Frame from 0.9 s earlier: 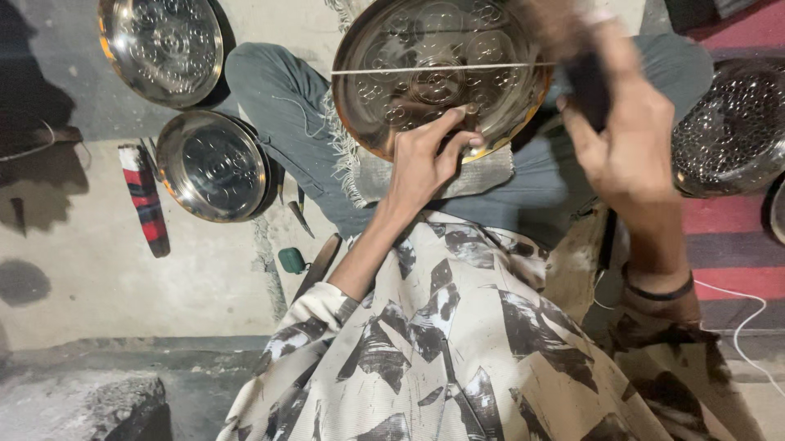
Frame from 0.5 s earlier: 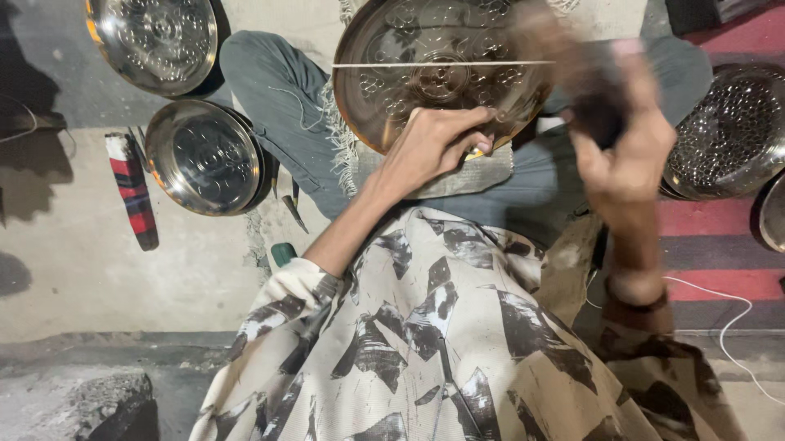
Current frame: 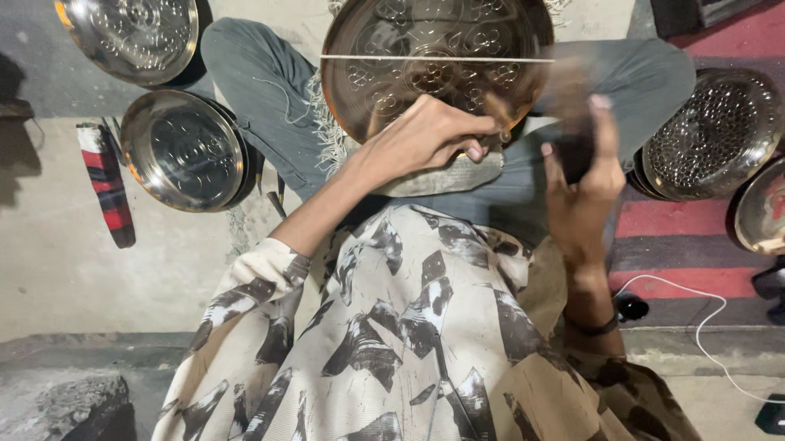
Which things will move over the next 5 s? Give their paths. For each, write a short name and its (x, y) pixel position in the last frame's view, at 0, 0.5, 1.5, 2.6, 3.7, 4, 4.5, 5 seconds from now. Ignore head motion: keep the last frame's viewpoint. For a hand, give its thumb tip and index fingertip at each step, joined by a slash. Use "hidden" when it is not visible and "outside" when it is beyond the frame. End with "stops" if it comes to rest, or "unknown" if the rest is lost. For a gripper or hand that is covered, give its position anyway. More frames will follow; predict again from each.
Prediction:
wooden mallet stick: (572, 116) (628, 75) (526, 55) (515, 107) (574, 113) (482, 101) (474, 102) (501, 82)
small metal punch: (500, 132) (491, 114) (456, 116) hidden (487, 118) (478, 117) (462, 116) (447, 115)
left hand: (476, 148)/(486, 134) (480, 132)/(491, 97) (452, 131)/(453, 106) (474, 140)/(480, 113) (461, 135)/(475, 123) (456, 137)/(468, 114) (443, 134)/(440, 123) (449, 134)/(449, 122)
right hand: (561, 172)/(559, 108) (568, 129)/(621, 82) (561, 101)/(550, 29) (563, 158)/(563, 84) (561, 144)/(593, 88) (560, 129)/(540, 82) (566, 115)/(509, 72) (575, 148)/(540, 92)

